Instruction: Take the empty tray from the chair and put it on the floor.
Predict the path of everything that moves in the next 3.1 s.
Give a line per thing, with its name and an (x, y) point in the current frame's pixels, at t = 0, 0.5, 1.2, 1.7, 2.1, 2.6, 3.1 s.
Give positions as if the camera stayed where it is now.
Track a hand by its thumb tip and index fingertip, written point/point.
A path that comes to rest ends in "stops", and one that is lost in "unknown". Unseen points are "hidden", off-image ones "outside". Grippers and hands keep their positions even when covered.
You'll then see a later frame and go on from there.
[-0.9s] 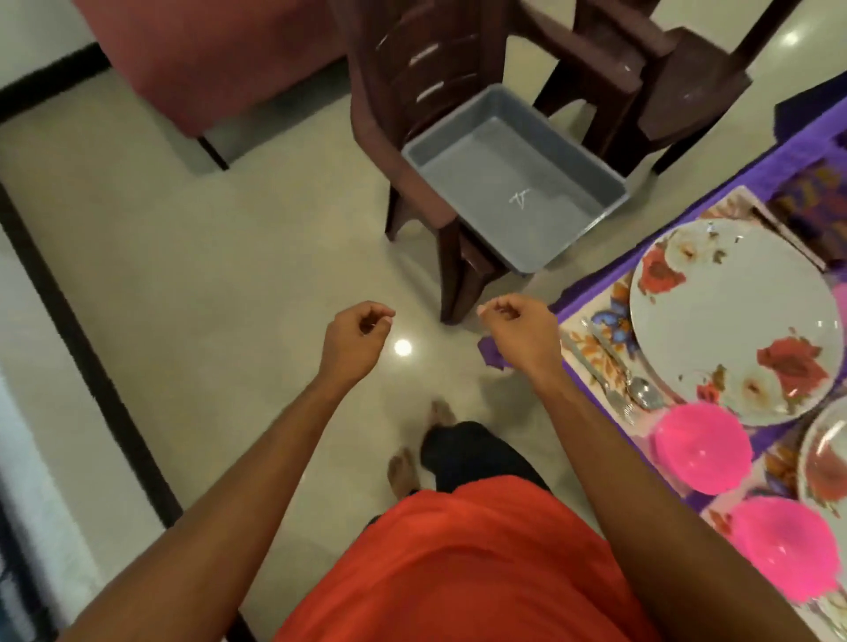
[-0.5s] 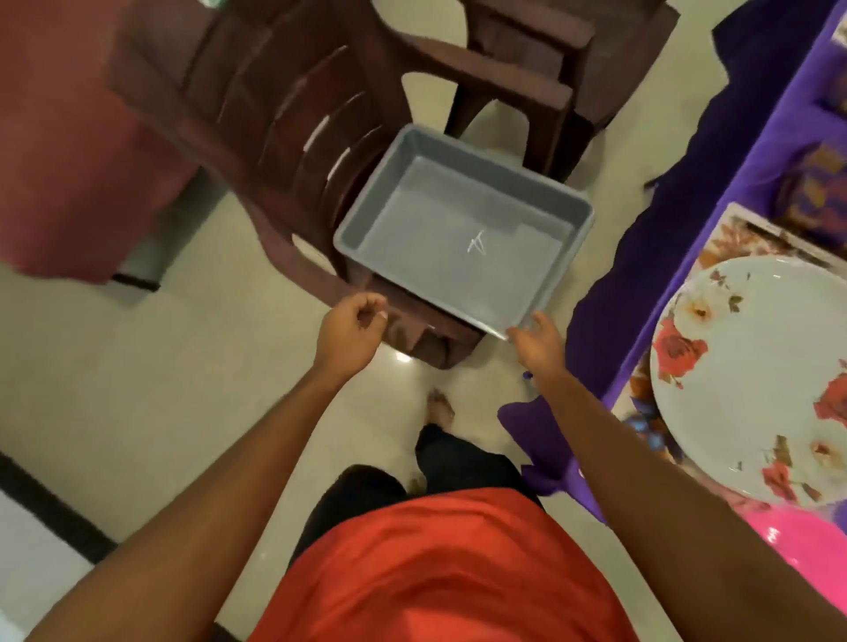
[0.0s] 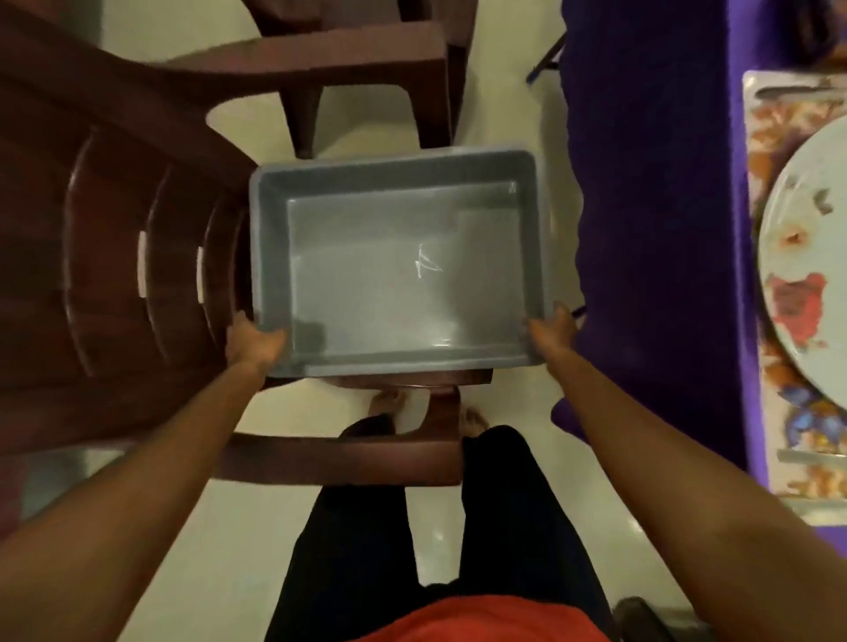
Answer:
gray plastic tray: (401, 262) (414, 243) outside outside outside outside outside
left hand: (285, 331)/(254, 317) (229, 330)/(230, 306) (846, 503)/(775, 428) outside outside outside outside
right hand: (527, 315)/(542, 306) (601, 327)/(601, 331) outside outside outside outside outside

